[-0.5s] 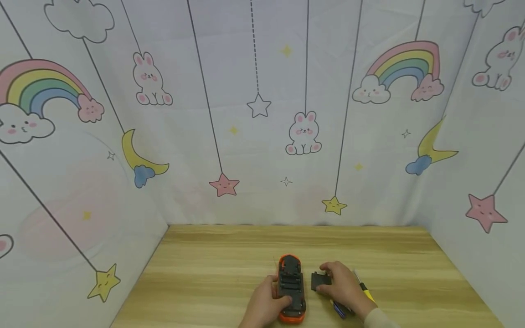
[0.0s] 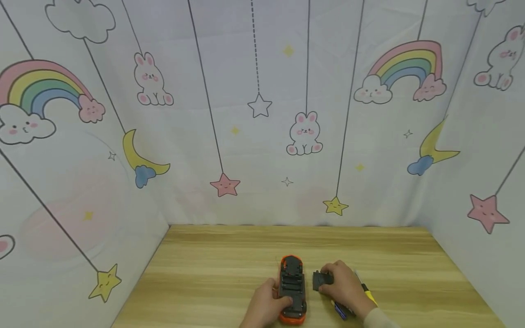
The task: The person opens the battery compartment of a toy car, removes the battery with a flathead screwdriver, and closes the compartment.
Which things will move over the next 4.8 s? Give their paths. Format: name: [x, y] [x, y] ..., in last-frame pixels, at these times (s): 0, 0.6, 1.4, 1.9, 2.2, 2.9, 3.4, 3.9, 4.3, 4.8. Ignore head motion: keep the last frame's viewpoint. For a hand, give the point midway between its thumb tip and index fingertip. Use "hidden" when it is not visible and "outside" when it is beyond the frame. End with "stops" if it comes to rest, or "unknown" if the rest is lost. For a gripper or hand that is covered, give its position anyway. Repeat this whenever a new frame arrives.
black battery cover: [322, 281] [324, 283] [306, 278] [295, 283] stops
right hand: [314, 279] [319, 275] [302, 270] [291, 274] [289, 274] [288, 276] [290, 277] [289, 278] [292, 282] [296, 271]

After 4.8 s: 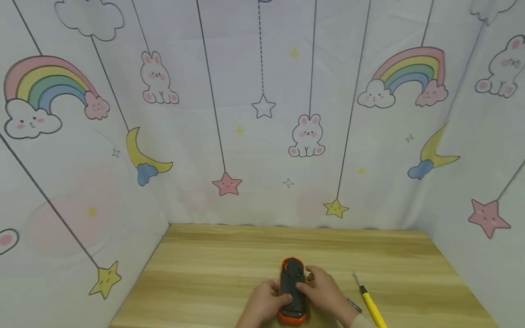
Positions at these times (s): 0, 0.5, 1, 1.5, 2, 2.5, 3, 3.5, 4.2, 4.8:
left hand: [282, 290] [278, 288] [278, 286] [277, 283] [279, 279] [278, 276] [280, 279] stops
right hand: [296, 272] [294, 278] [295, 275] [287, 279] [287, 279] [290, 278] [296, 275] [296, 272] [291, 273] [291, 279]

